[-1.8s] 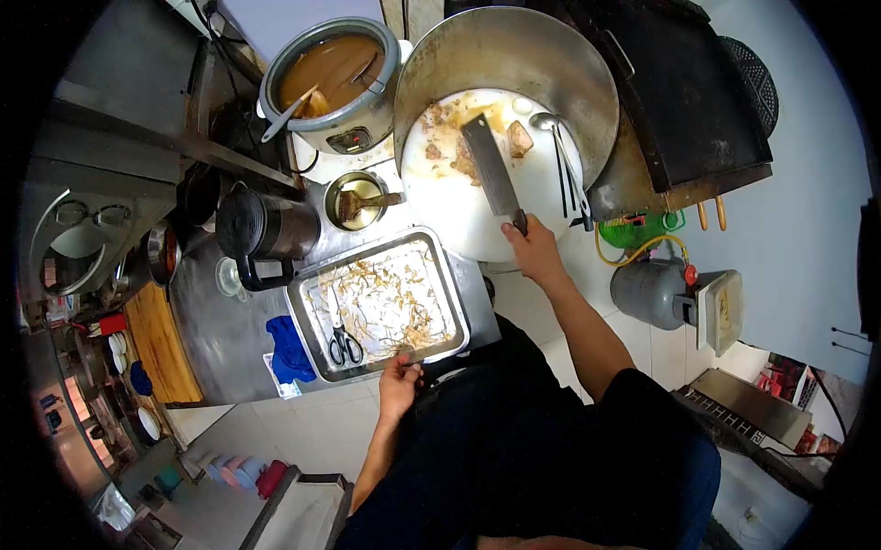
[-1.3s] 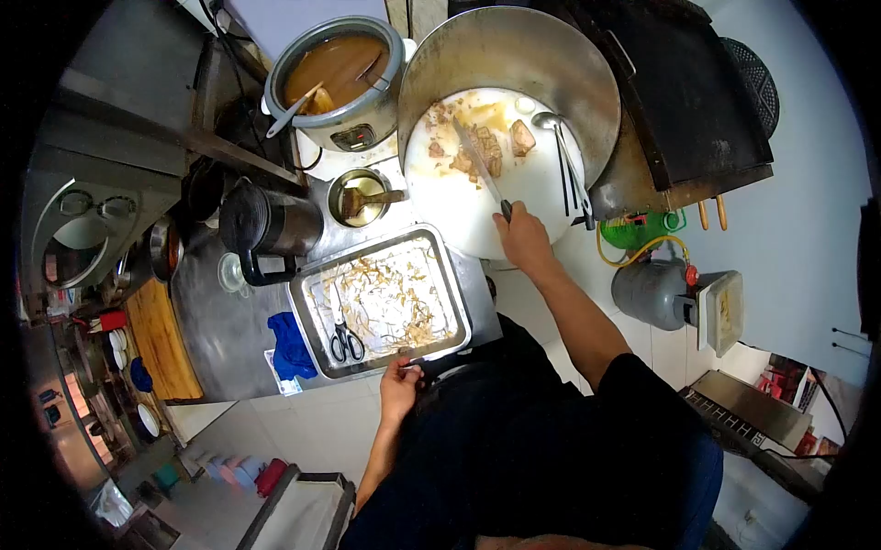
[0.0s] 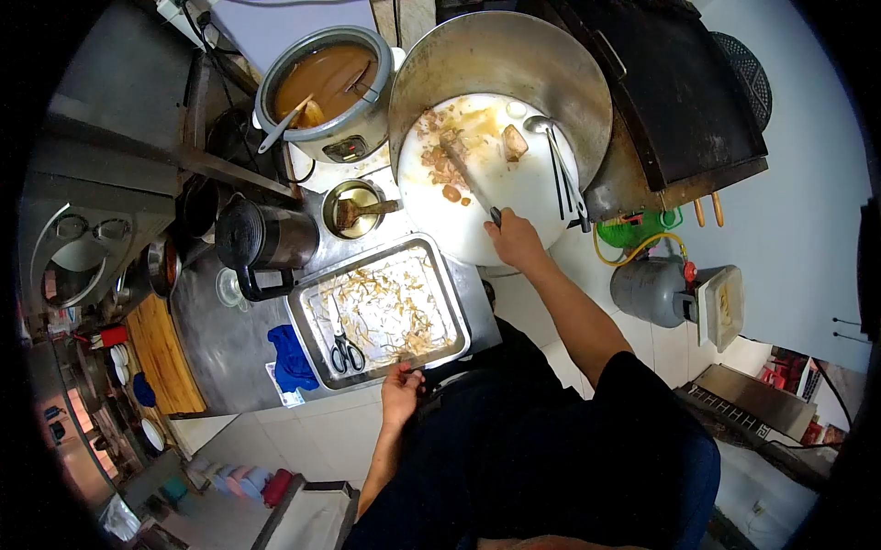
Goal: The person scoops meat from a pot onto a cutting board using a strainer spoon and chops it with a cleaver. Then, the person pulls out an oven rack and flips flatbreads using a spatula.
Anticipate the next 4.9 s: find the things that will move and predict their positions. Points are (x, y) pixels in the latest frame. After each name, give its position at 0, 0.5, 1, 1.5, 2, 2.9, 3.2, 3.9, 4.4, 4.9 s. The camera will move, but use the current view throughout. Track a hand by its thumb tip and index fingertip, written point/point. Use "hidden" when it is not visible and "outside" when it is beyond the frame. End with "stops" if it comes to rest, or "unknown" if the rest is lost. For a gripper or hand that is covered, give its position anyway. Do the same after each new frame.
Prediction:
steel cleaver with a black handle: (468, 179) (457, 174) (458, 177) (471, 222) (466, 165) (448, 119) (440, 129) (444, 111) (469, 148) (472, 148)
left hand: (418, 373)/(414, 364) (423, 374)/(418, 367) (433, 374)/(427, 368) (440, 375)/(433, 367) (446, 375)/(439, 370) (431, 381)/(427, 376) (427, 379)/(424, 374) (426, 386)/(421, 382) (424, 391)/(418, 385) (433, 403)/(426, 399)
right hand: (489, 224)/(505, 225) (491, 218)/(507, 216) (496, 219)/(511, 216) (529, 238)/(535, 234) (503, 203)/(515, 198) (490, 143)/(491, 135) (475, 133)/(482, 133) (477, 127)/(482, 128) (520, 180)/(537, 175) (501, 196)/(517, 199)

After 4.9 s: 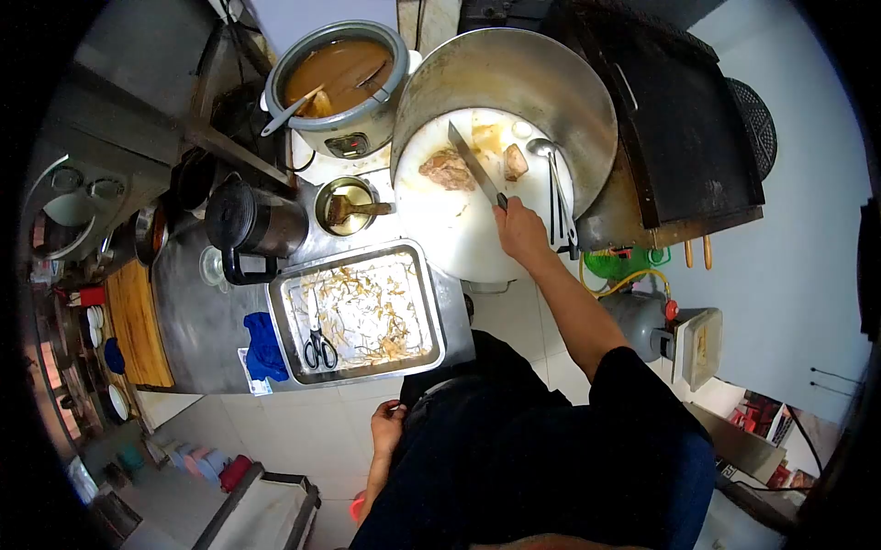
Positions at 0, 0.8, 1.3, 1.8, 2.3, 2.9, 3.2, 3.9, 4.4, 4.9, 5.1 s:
steel cleaver with a black handle: (474, 162) (535, 183) (539, 202) (539, 198) (557, 189) (555, 185) (552, 186) (547, 187) (543, 194) (550, 187) (557, 198)
chunk of cooked meat: (515, 162) (515, 162) (516, 160) (519, 156) (524, 158) (524, 158) (524, 158) (521, 159) (515, 159) (520, 161) (535, 163)
right hand: (496, 214)/(511, 219) (543, 238)/(552, 243) (557, 255)/(570, 261) (554, 246)/(566, 251) (573, 240)/(584, 248) (572, 231)/(579, 244) (568, 233)/(576, 245) (563, 233)/(572, 242) (563, 246)/(574, 253) (570, 236)/(582, 240) (575, 242)/(587, 245)

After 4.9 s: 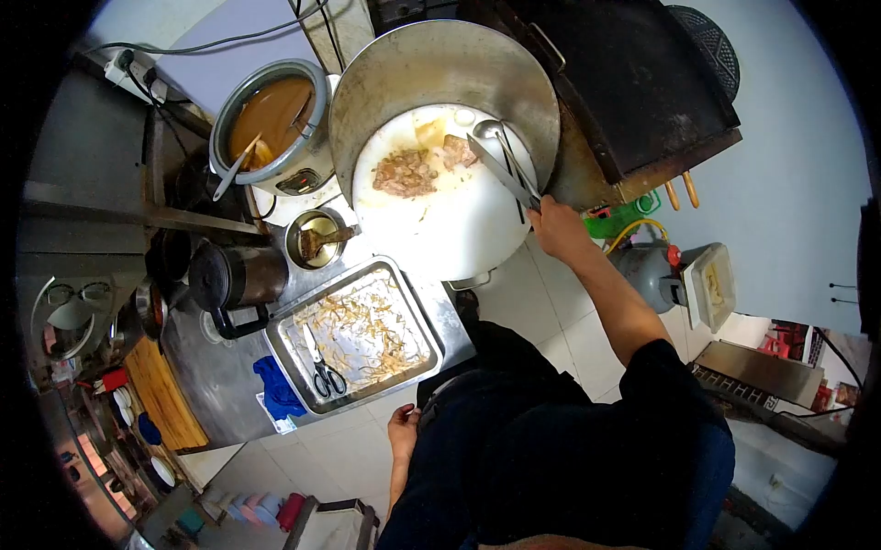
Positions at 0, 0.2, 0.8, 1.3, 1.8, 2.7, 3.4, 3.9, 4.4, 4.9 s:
steel cleaver with a black handle: (498, 169) (508, 177) (517, 180) (527, 176) (513, 192) (494, 201) (518, 182) (512, 188) (517, 186) (522, 188)
chunk of cooked meat: (457, 153) (471, 150) (492, 168) (497, 168) stops
right hand: (531, 213)/(547, 213) (537, 217)/(554, 217) (539, 230)/(555, 234) (546, 231)/(559, 235) (538, 244)/(552, 247) (521, 249)/(534, 252) (532, 236)/(548, 238) (530, 244)/(545, 246) (529, 242)/(544, 242) (535, 249)/(550, 244)

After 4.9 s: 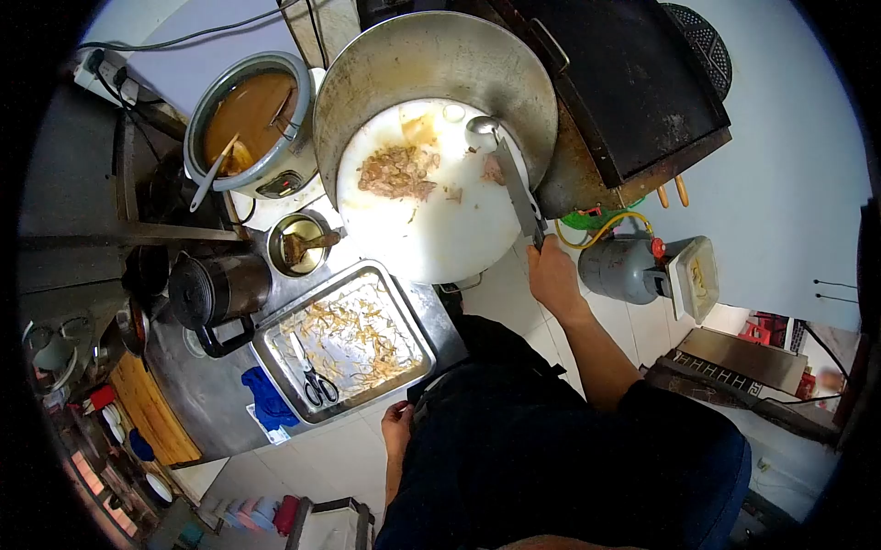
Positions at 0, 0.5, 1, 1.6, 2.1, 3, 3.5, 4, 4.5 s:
steel cleaver with a black handle: (518, 190) (507, 183) (497, 181) (484, 176) (479, 206) (399, 160) (411, 145) (407, 168) (393, 172)
right hand: (531, 252)/(546, 247) (519, 247)/(531, 244) (511, 241)/(522, 238) (494, 230)/(508, 231) (477, 264)/(487, 269) (436, 215)/(454, 213) (443, 200)/(459, 197) (445, 208)/(460, 206) (437, 211)/(451, 207)

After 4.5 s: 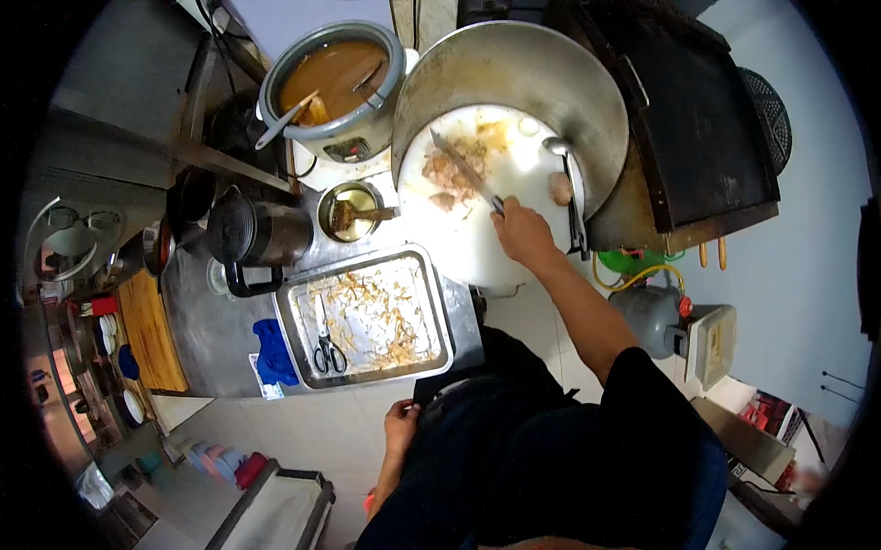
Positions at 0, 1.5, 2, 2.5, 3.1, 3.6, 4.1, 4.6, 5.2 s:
steel cleaver with a black handle: (463, 166) (472, 177) (472, 170) (470, 179) (471, 175) (466, 176) (479, 189) (471, 172) (455, 173)
pile of chopped meat: (453, 169) (453, 169) (453, 169) (453, 169) (453, 169) (453, 169) (456, 167) (464, 186) (465, 172)
right hand: (495, 214)/(509, 214) (503, 226)/(519, 225) (497, 224)/(513, 224) (496, 230)/(511, 231) (495, 226)/(511, 228) (486, 227)/(503, 229) (483, 240)/(486, 253) (516, 207)/(520, 198) (493, 232)/(505, 226)

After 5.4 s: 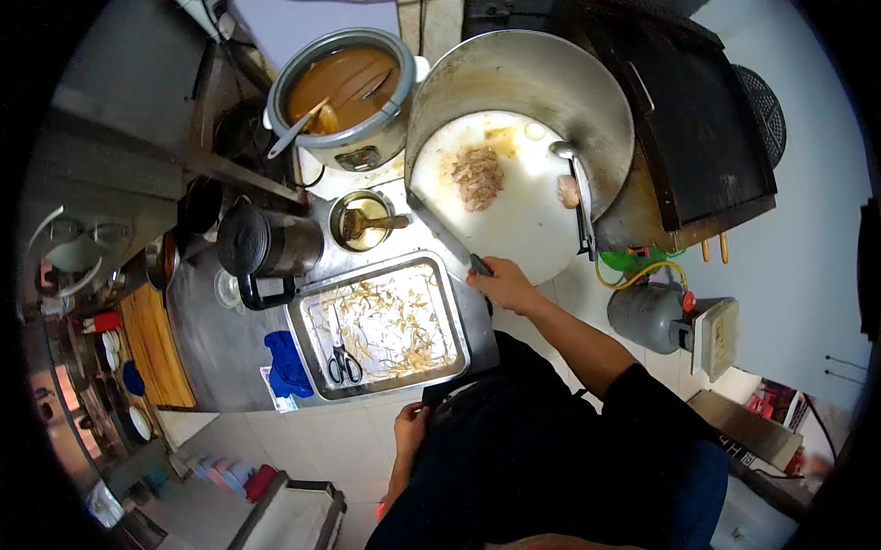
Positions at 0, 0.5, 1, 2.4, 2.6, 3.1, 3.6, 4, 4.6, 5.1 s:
steel cleaver with a black handle: (440, 230) (489, 168) (479, 175) (492, 156) (489, 155) (497, 161) (479, 166) (472, 176) (468, 192) (468, 205)
right hand: (469, 279)/(475, 275) (523, 224)/(534, 221) (515, 232)/(529, 231) (521, 205)/(535, 205) (520, 205)/(532, 204) (528, 205)/(541, 206) (517, 213)/(530, 214) (513, 221)/(526, 221) (511, 235)/(524, 231) (508, 246)/(521, 243)

